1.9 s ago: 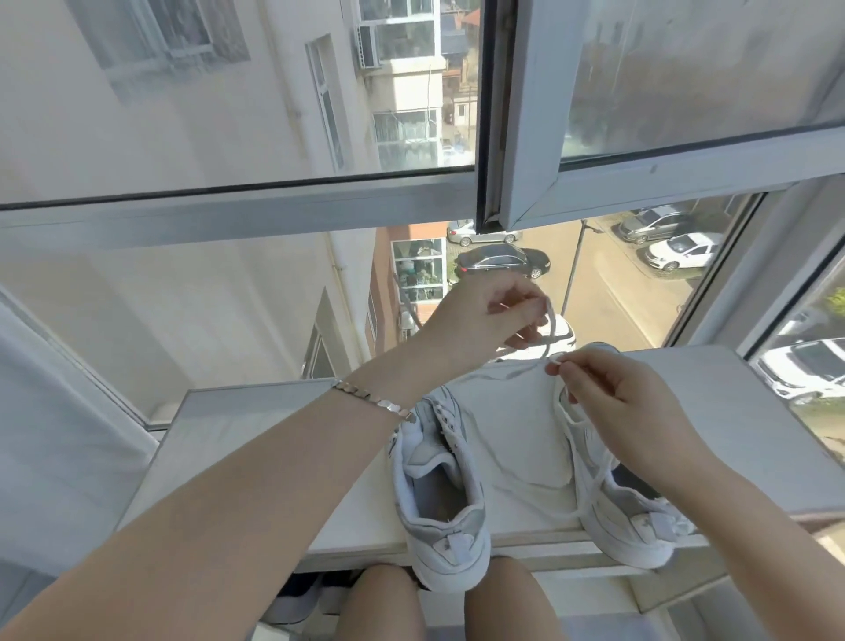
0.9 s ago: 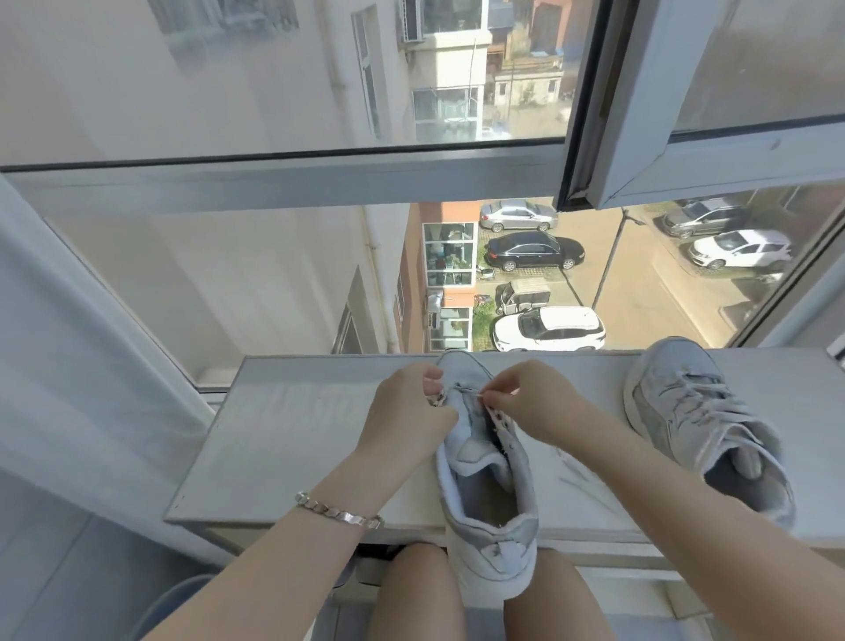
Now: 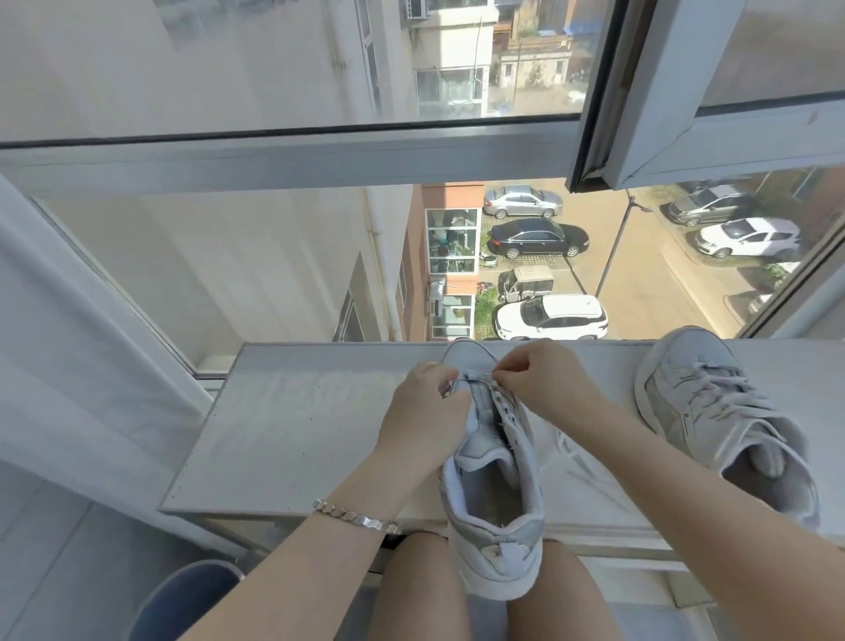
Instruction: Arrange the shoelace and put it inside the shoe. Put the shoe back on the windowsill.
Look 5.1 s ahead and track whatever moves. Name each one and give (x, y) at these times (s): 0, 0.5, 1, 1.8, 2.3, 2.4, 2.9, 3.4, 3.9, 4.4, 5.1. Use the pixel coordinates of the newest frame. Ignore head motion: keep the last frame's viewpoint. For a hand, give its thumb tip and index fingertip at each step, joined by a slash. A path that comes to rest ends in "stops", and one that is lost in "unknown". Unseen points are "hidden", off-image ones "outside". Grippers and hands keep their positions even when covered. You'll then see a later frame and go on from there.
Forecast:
white and grey sneaker: (488, 465) (489, 466) (494, 466) (501, 468) (488, 470) (486, 469) (507, 482) stops
white shoelace: (491, 379) (481, 382) (469, 378) (474, 378) (426, 379) (409, 379) (475, 384) (477, 331) (565, 394) (475, 352) (527, 362)
left hand: (455, 383)/(459, 359) (452, 382)/(465, 364) (454, 383)/(462, 362) (469, 373)/(450, 382) (339, 326)/(346, 337) (308, 329)/(313, 335) (428, 310)/(437, 306) (400, 312)/(411, 339) (547, 324)/(562, 358) (356, 339)/(359, 367) (492, 350)/(504, 382)
right hand: (498, 367)/(490, 374) (485, 369)/(476, 381) (475, 367)/(472, 370) (482, 374)/(477, 364) (482, 374)/(479, 373) (481, 368)/(477, 370) (520, 392)/(532, 429) (565, 326)/(585, 386) (522, 341)/(531, 392) (581, 339)/(585, 393) (566, 381)/(542, 374)

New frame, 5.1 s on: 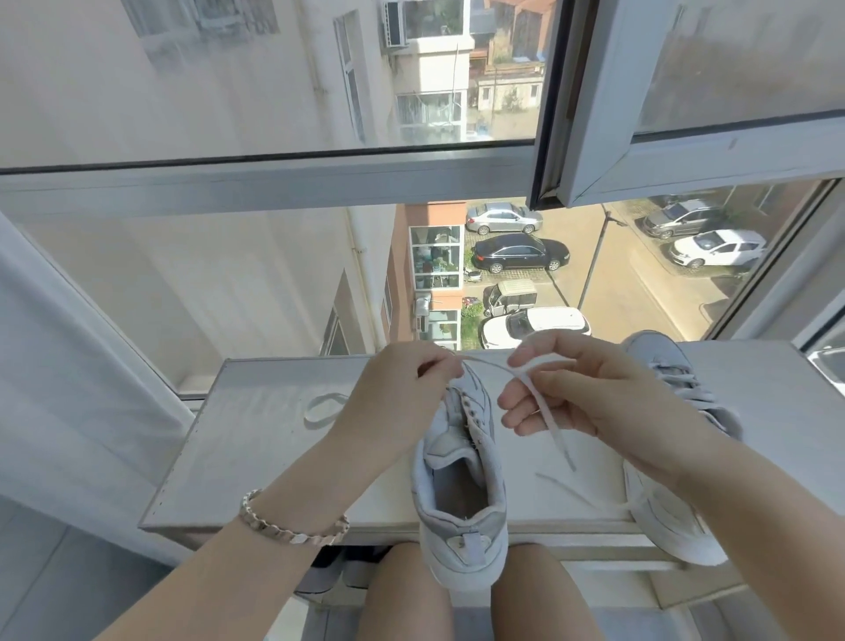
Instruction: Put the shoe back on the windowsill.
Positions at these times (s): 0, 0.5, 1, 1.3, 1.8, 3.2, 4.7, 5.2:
white shoelace: (488, 363) (470, 380) (475, 441) (474, 381) (493, 400) (463, 286) (434, 346) (429, 354)
left hand: (458, 354)/(469, 383) (444, 383)/(454, 406) (445, 373)/(444, 333) (472, 381)/(466, 365) (495, 394)/(505, 384) (483, 232)/(509, 255) (441, 290)/(460, 305) (436, 295)/(454, 306)
right hand: (524, 379)/(500, 373) (553, 330)/(511, 352) (505, 358)/(482, 367) (488, 382)/(474, 378) (491, 386)/(478, 378) (477, 167)/(471, 178) (430, 315)/(418, 321) (419, 324)/(408, 335)

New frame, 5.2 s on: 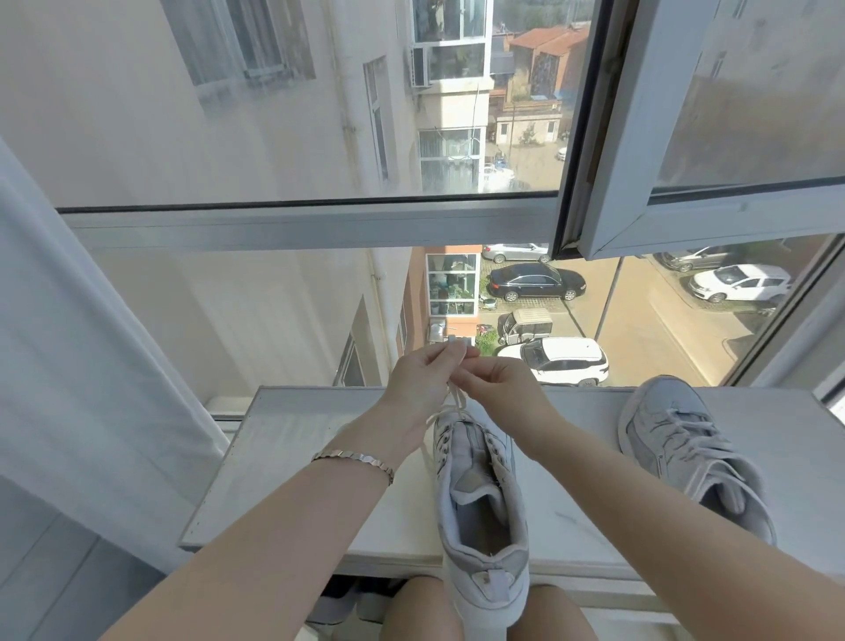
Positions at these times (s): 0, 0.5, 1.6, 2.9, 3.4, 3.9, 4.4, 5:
white and grey sneaker: (479, 505) (482, 505) (481, 506) (481, 506) (486, 507) (492, 511) stops
white shoelace: (456, 394) (469, 382) (512, 311) (470, 364) (497, 351) (509, 352) (516, 358) (499, 428)
left hand: (464, 339)/(480, 349) (455, 427)/(471, 413) (516, 323)/(543, 342) (459, 360)/(462, 357) (468, 425)/(480, 395) (505, 417)/(517, 405) (481, 401)/(490, 420) (394, 420)/(403, 418)
right hand: (448, 365)/(436, 375) (476, 337)/(462, 344) (518, 214)/(503, 223) (463, 331)/(452, 353) (502, 270)/(486, 282) (507, 272)/(490, 284) (537, 275)/(520, 286) (598, 415)/(608, 390)

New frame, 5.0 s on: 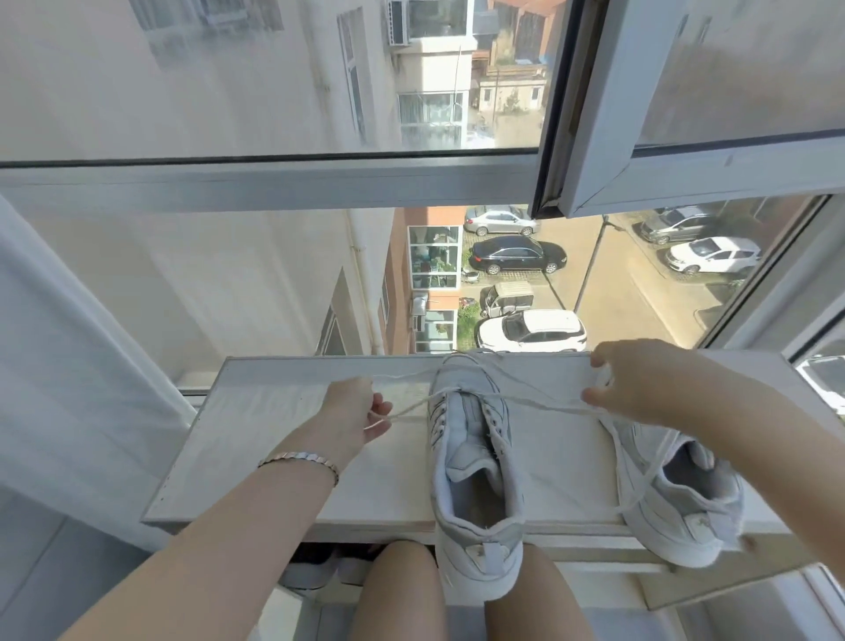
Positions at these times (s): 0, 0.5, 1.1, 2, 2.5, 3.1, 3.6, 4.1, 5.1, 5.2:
white and grey sneaker: (474, 476) (475, 477) (484, 479) (488, 480) (488, 480) (488, 480) (495, 480) (471, 485) (480, 487) (480, 488)
white shoelace: (475, 394) (471, 388) (515, 381) (476, 352) (565, 356) (562, 374) (527, 387) (500, 412) stops
left hand: (369, 388)/(378, 386) (466, 378)/(474, 369) (467, 381)/(480, 390) (384, 313)/(389, 332) (486, 318)/(476, 288) (550, 395)/(566, 407) (527, 405)/(488, 388) (520, 448)/(499, 411) (506, 461)/(499, 408) (505, 459)/(500, 406)
right hand: (576, 378)/(587, 352) (465, 381)/(501, 400) (550, 359)/(562, 394) (578, 378)/(574, 407) (593, 344)/(583, 369) (585, 298)/(562, 316) (534, 373)/(528, 384) (500, 399)/(499, 407) (494, 398)/(505, 407) (493, 398)/(506, 408)

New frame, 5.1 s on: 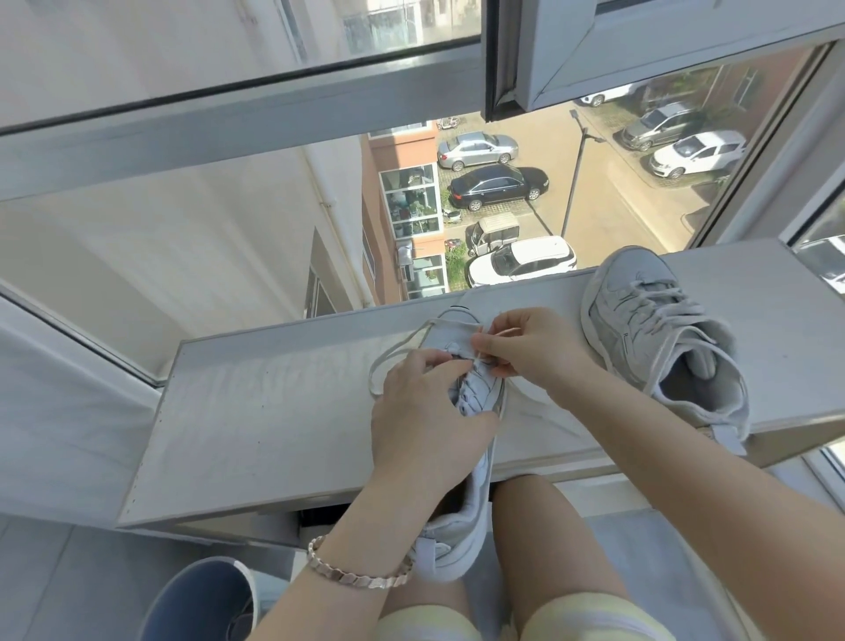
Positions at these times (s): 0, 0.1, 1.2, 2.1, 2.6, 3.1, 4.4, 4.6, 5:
white and grey sneaker: (465, 436) (465, 437) (465, 437) (460, 436) (462, 438) (435, 426) (431, 427) stops
white shoelace: (475, 346) (475, 347) (460, 350) (460, 357) (452, 351) (465, 361) (435, 337) (431, 340) (470, 371)
left hand: (488, 404)/(476, 348) (488, 403)/(477, 346) (486, 405)/(494, 372) (488, 401)/(473, 356) (480, 402)/(465, 366) (441, 373)/(418, 344) (409, 336)/(406, 339) (403, 336)/(404, 341) (398, 333)/(408, 341)
right hand: (470, 339)/(482, 347) (469, 338)/(483, 347) (457, 351)/(474, 349) (467, 361)/(461, 354) (463, 365)/(459, 375) (521, 316)/(515, 338) (446, 354)/(455, 356) (438, 350)/(444, 371) (512, 360)/(548, 386)

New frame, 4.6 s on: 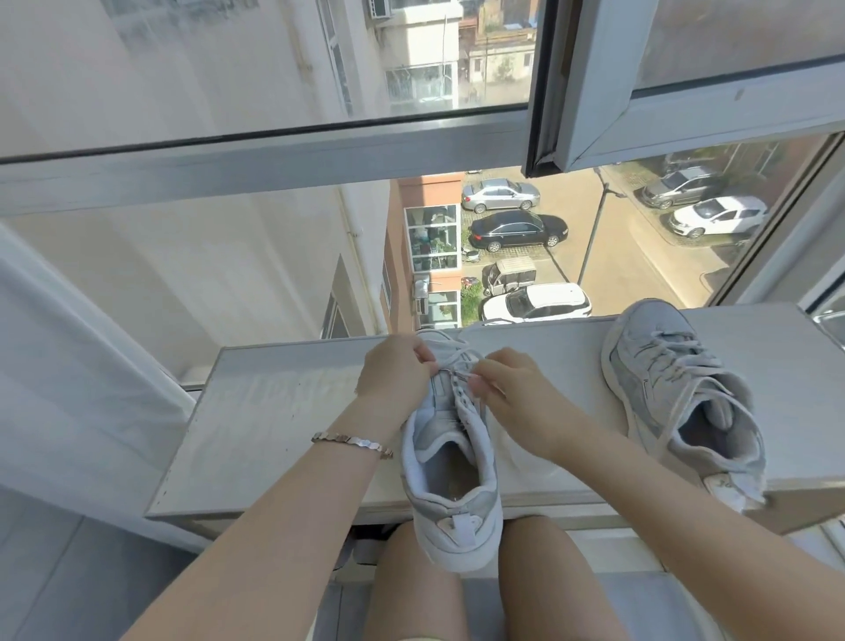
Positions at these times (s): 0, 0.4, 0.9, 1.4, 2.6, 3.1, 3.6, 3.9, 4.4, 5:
white and grey sneaker: (450, 449) (447, 454) (446, 454) (445, 455) (467, 447) (467, 447) (467, 447) (467, 447) (505, 453) (508, 448)
white shoelace: (459, 367) (502, 395) (460, 380) (447, 373) (351, 419) (393, 367) (431, 375) (409, 395) (406, 386) (434, 378)
left hand: (433, 361)/(434, 365) (427, 358)/(437, 367) (433, 359)/(441, 368) (415, 354)/(428, 356) (337, 295)/(340, 308) (314, 300)/(332, 297) (445, 361)/(453, 354) (408, 352)/(414, 353) (420, 396)/(416, 391) (439, 380)/(441, 377)
right hand: (467, 377)/(471, 397) (542, 389)/(575, 415) (448, 373)/(461, 383) (438, 386)/(471, 399) (382, 392)/(375, 376) (448, 413)/(439, 438) (419, 321)/(418, 337) (419, 350)/(446, 350) (461, 424)/(459, 400) (460, 392)/(452, 395)

